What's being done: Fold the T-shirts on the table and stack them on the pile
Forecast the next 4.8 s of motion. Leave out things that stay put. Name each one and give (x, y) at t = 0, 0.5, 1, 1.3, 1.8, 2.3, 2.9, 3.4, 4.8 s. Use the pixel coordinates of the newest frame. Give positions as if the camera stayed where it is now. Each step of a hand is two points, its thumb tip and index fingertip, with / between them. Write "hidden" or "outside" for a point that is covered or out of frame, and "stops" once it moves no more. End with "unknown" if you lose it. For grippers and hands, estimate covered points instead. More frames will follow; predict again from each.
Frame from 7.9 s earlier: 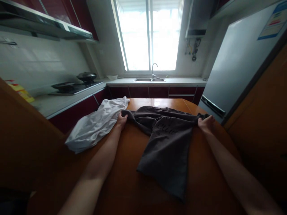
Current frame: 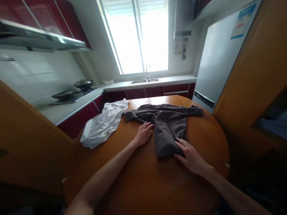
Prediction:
dark gray T-shirt: (166, 124) (157, 123) (133, 119) (119, 116) (119, 116) (121, 116) (140, 126) (147, 130) (145, 138)
left hand: (151, 131)/(153, 125) (154, 120)/(154, 114) unknown
right hand: (177, 150)/(176, 141) (156, 135)/(151, 131) (162, 126)/(160, 123) (163, 122)/(164, 116) (162, 125)/(164, 120) (163, 125)/(164, 120) (167, 118)/(165, 118) (156, 129)/(152, 125) (168, 118)/(166, 118)

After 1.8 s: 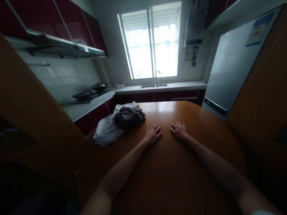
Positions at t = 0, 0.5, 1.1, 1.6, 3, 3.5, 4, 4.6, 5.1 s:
dark gray T-shirt: (130, 116) (131, 116) (150, 128) (155, 132) (153, 140) (156, 144) (155, 145) (155, 142) (155, 139)
left hand: (162, 134)/(160, 128) (131, 123)/(129, 116) (171, 133)/(171, 127) (150, 127)/(148, 120) unknown
right hand: (170, 129)/(172, 124) (171, 129)/(173, 124) (176, 122)/(173, 122) (164, 132)/(161, 128) (177, 122)/(175, 122) (172, 124)/(170, 126) unknown

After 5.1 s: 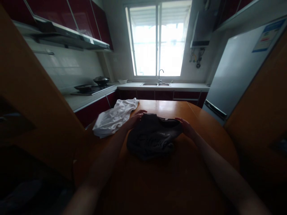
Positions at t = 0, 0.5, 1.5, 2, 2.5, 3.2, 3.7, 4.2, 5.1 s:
dark gray T-shirt: (152, 136) (152, 138) (150, 140) (164, 147) (173, 82) (163, 122) (162, 118) (165, 131) (161, 132)
left hand: (143, 115)/(146, 112) (144, 128)/(147, 121) (146, 120)/(145, 120) (162, 133)/(163, 133) (173, 92)/(175, 98) (139, 131)/(143, 126) (143, 116)/(144, 117) (141, 138)/(143, 139) (135, 132)/(136, 131)
right hand: (180, 119)/(175, 118) (176, 123)/(176, 118) (175, 138)/(171, 134) (190, 113)/(190, 115) (169, 56)/(162, 58) (185, 138)/(181, 137) (188, 128)/(184, 128) (203, 131)/(200, 130) (190, 126)/(188, 123)

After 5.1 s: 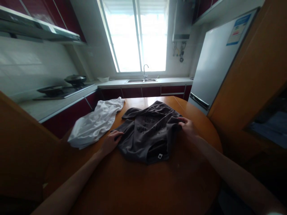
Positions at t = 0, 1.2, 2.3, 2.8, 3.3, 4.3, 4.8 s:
dark gray T-shirt: (150, 131) (156, 146) (154, 139) (155, 144) (155, 137) (155, 129) (156, 128)
left hand: (122, 136)/(124, 134) (111, 180)/(122, 170) (121, 103)/(120, 106) (134, 106)/(131, 106) (132, 99)/(128, 96) (143, 111)/(145, 108) (137, 163)/(142, 160)
right hand: (179, 121)/(177, 118) (203, 179)/(194, 174) (170, 96)/(171, 96) unknown

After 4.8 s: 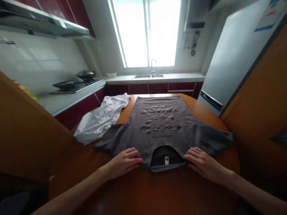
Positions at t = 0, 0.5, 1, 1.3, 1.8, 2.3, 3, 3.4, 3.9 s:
dark gray T-shirt: (161, 129) (161, 137) (160, 136) (160, 138) (159, 135) stops
left hand: (138, 167)/(144, 164) (120, 151)/(125, 149) (100, 138)/(100, 136) (89, 137)/(88, 132) (134, 146)/(139, 139) (151, 154)/(158, 144) (154, 154)/(158, 142) (154, 154)/(157, 142) unknown
right hand: (189, 165)/(183, 161) (206, 154)/(199, 150) unknown

